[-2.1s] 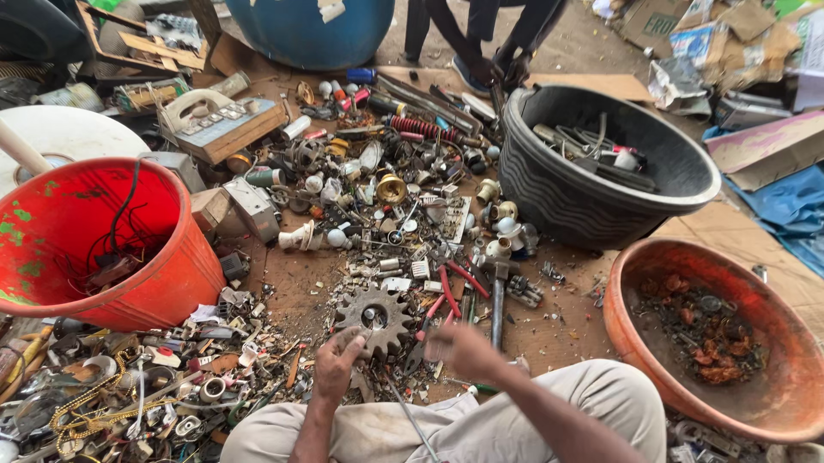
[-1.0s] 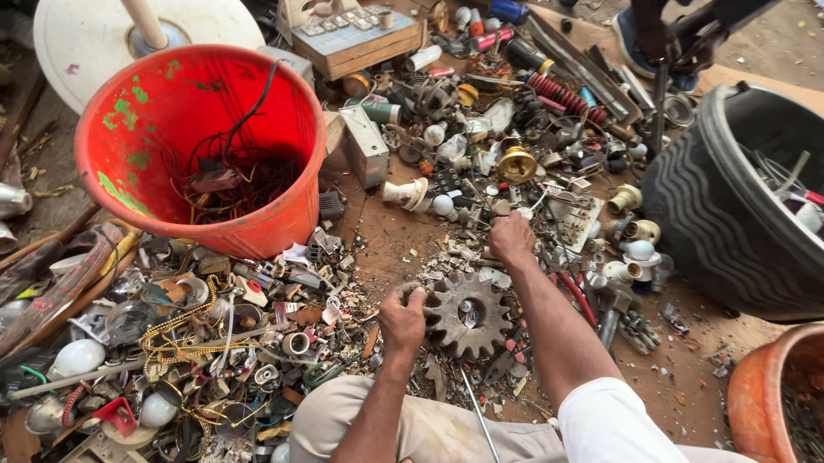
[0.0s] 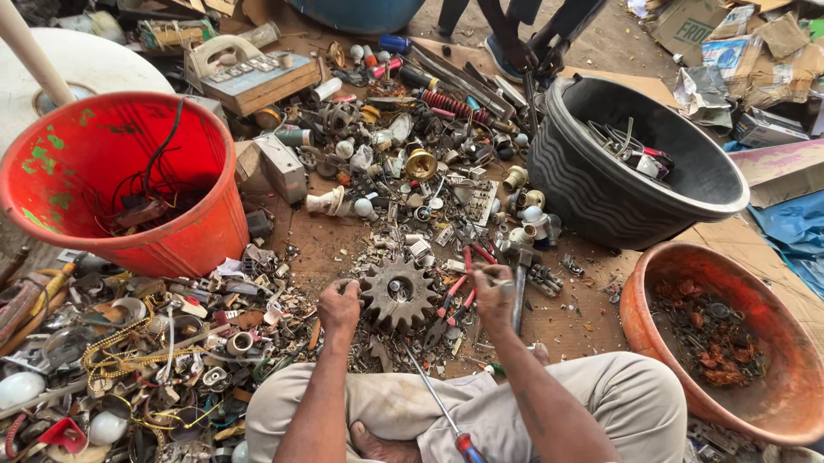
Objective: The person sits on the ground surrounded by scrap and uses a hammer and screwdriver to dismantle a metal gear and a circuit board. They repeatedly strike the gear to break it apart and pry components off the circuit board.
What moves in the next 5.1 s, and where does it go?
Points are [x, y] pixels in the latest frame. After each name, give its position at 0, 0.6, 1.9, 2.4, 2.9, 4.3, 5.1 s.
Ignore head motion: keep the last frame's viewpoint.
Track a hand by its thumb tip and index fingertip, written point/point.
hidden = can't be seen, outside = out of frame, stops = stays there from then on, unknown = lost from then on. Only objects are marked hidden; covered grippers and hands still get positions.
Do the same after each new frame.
thin metal rod with a round cap: [496, 282] [479, 290] [406, 345] [405, 353] [413, 358] [343, 371] hidden
left hand: [354, 283]/[355, 286] [351, 283]/[353, 285] [370, 359]/[374, 348] [378, 366]/[380, 354] [377, 366]/[384, 356] [300, 377]/[311, 367] [232, 439]/[255, 422]
right hand: [479, 270]/[482, 268] [463, 284]/[462, 280] [438, 337]/[434, 340] [427, 344]/[429, 353] [425, 351]/[432, 363] [420, 365]/[404, 354] [413, 369]/[393, 354]

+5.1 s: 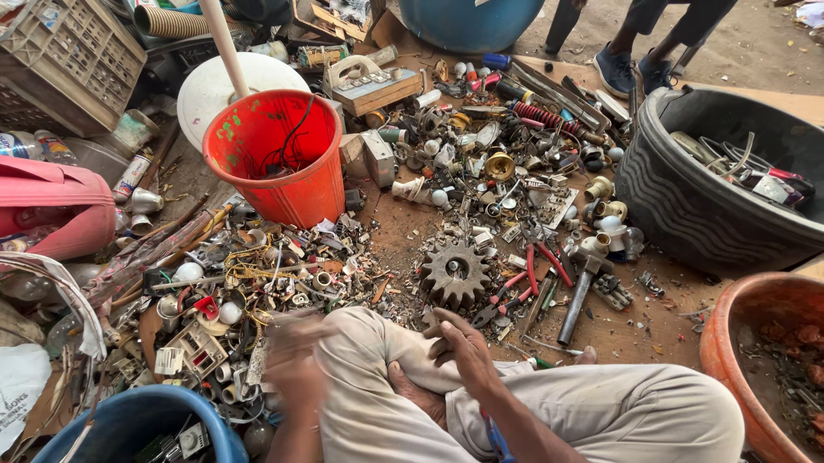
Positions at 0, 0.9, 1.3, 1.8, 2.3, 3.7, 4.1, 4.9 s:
small gray metal fragment: hidden hidden [475, 229] [499, 227] [457, 276] [442, 257] [444, 257] [431, 250]
left hand: [301, 324]/[318, 319] [412, 261]/[409, 260] [420, 249]/[416, 259] [424, 252]/[419, 262] [449, 257]/[454, 260] [436, 254]/[440, 251] [436, 253]/[441, 249] [424, 249]/[433, 243]
right hand: [449, 324]/[436, 312] [481, 315]/[478, 316] [470, 231]/[478, 231] [494, 231]/[492, 235] [470, 280]/[466, 281] [508, 276]/[501, 274] [475, 270]/[473, 262] [456, 283]/[455, 281]

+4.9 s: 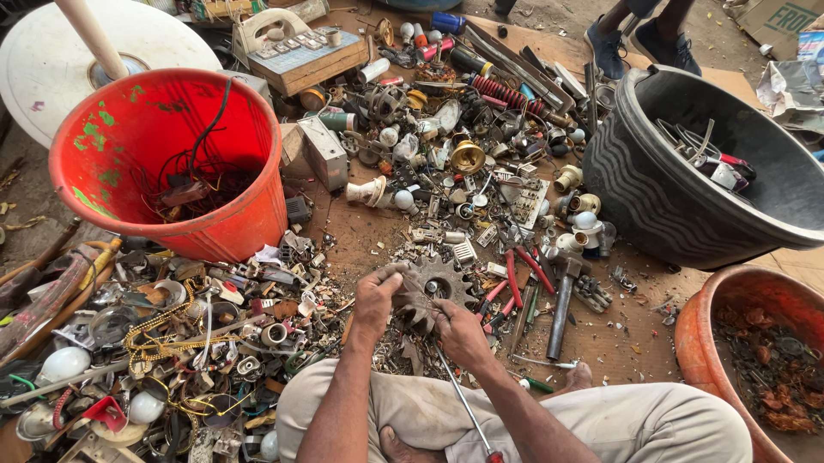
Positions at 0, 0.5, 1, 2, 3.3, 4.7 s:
white ribbed plastic switch block with a red part: [463, 251] [463, 251] [461, 246] [488, 293] [447, 287] [425, 287]
small gray metal fragment: [403, 274] [376, 285] hidden hidden hidden hidden
left hand: [394, 274]/[403, 264] [365, 273]/[364, 268] [377, 273]/[376, 268] [398, 269]/[419, 275] [425, 283]/[434, 294] [430, 308]/[415, 264]
right hand: [436, 312]/[432, 306] [384, 300]/[388, 276] [460, 250]/[470, 252] [499, 294]/[504, 282] [444, 307]/[437, 298] [545, 300]/[556, 304]

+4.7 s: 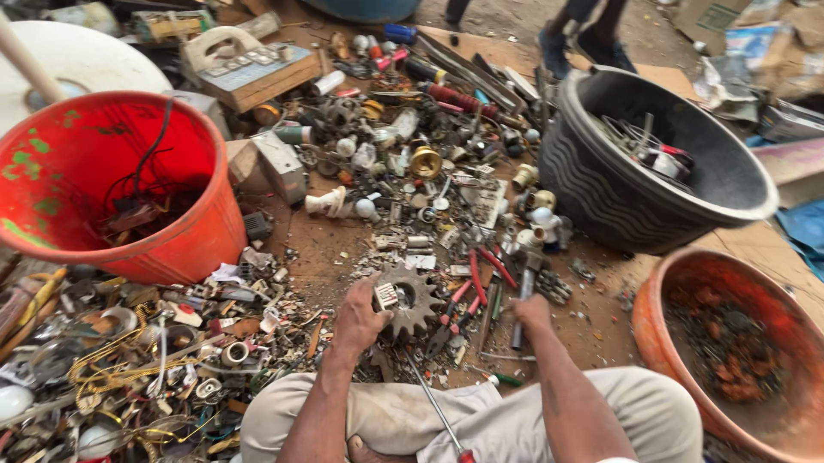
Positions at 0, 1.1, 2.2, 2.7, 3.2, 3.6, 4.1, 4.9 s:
metal hammer: [527, 286] [446, 281] [430, 311] [430, 307] [447, 313] [418, 319] [427, 313] [426, 327]
white ribbed plastic switch block with a red part: [386, 295] [387, 296] [380, 297] [379, 303] [380, 303] [375, 298] [363, 298] [387, 324]
left hand: [393, 315]/[376, 273] [394, 316]/[367, 277] [390, 317]/[356, 289] [367, 314]/[363, 296] [375, 316]/[363, 301] [376, 315]/[362, 305] [370, 309]/[361, 306] [378, 321]/[391, 345]
right hand: [510, 298]/[521, 301] [442, 317]/[443, 314] [427, 343]/[434, 345] [426, 342]/[436, 346] [439, 336]/[443, 334] [421, 346]/[432, 348] [428, 336]/[435, 352] [390, 341]/[395, 335]

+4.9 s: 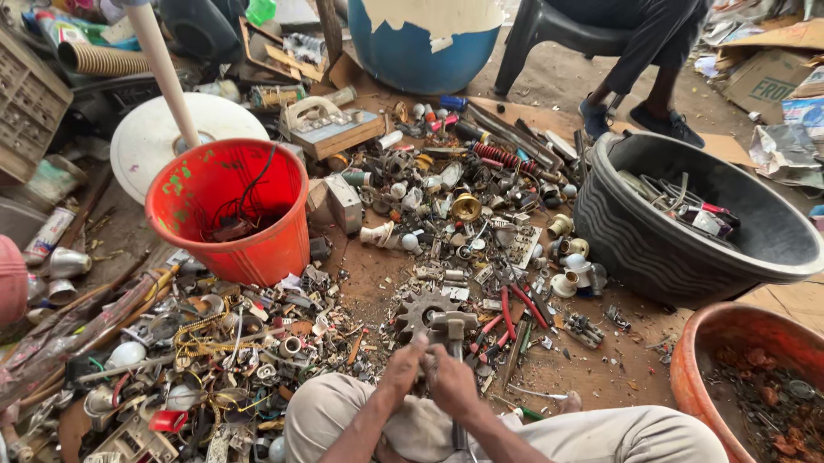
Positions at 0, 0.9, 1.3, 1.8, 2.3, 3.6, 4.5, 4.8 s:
white ribbed plastic switch block with a red part: [422, 342] [353, 318] [413, 341] [414, 350] [425, 366] [446, 344] [403, 341] [367, 358]
left hand: [414, 337]/[424, 362] [336, 311]/[356, 319] [399, 318]/[409, 330] [404, 322]/[416, 341] [419, 333]/[413, 357] [327, 315]/[353, 315] [378, 313]/[400, 321] [374, 311]/[388, 317]
right hand: [424, 357]/[428, 354] [439, 379]/[440, 374] [422, 345]/[422, 335] [422, 352]/[435, 358] [428, 351]/[432, 362] [458, 349]/[459, 360] [416, 344]/[411, 339] [314, 457]/[293, 426]

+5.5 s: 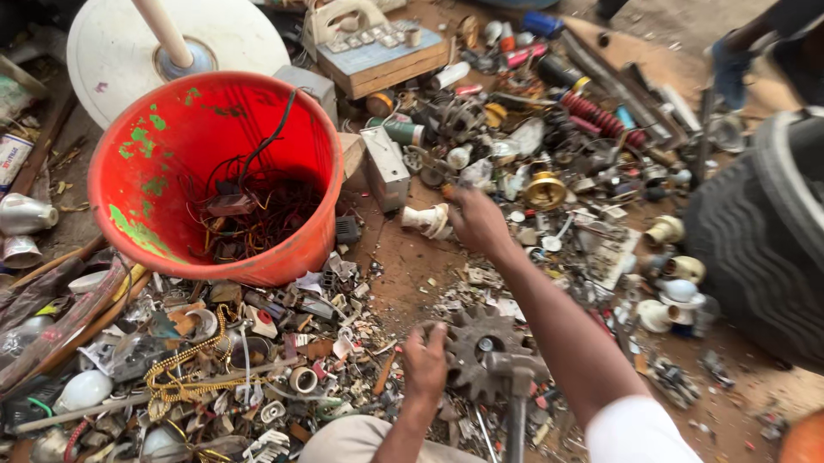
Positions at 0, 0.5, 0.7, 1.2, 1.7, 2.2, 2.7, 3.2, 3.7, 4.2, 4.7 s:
metal hammer: [518, 395] [518, 395] [518, 395] [518, 395] [525, 403] [516, 389] [541, 391] [555, 386] [560, 400] [570, 415] [570, 415]
round gray-brown metal part: [436, 174] [469, 175] [505, 293] [482, 364] [474, 354] [471, 351] [485, 347] [468, 343] [426, 324] hidden hidden
left hand: [441, 326]/[445, 330] [430, 324]/[433, 327] [474, 349]/[455, 315] [476, 386]/[465, 339] [480, 383]/[468, 336] [480, 383]/[472, 337] [495, 375]/[482, 332] [490, 351]/[473, 334] [429, 340]/[413, 312] [422, 339]/[418, 314] [435, 324]/[425, 306]
right hand: [450, 210]/[451, 196] [474, 175]/[467, 177] [510, 287]/[502, 293] [494, 372]/[492, 356] [519, 418]/[513, 430] [511, 424]/[520, 406] [536, 432]/[547, 409] [542, 422]/[538, 409] [536, 402]/[545, 384] [548, 359]/[542, 356] outside

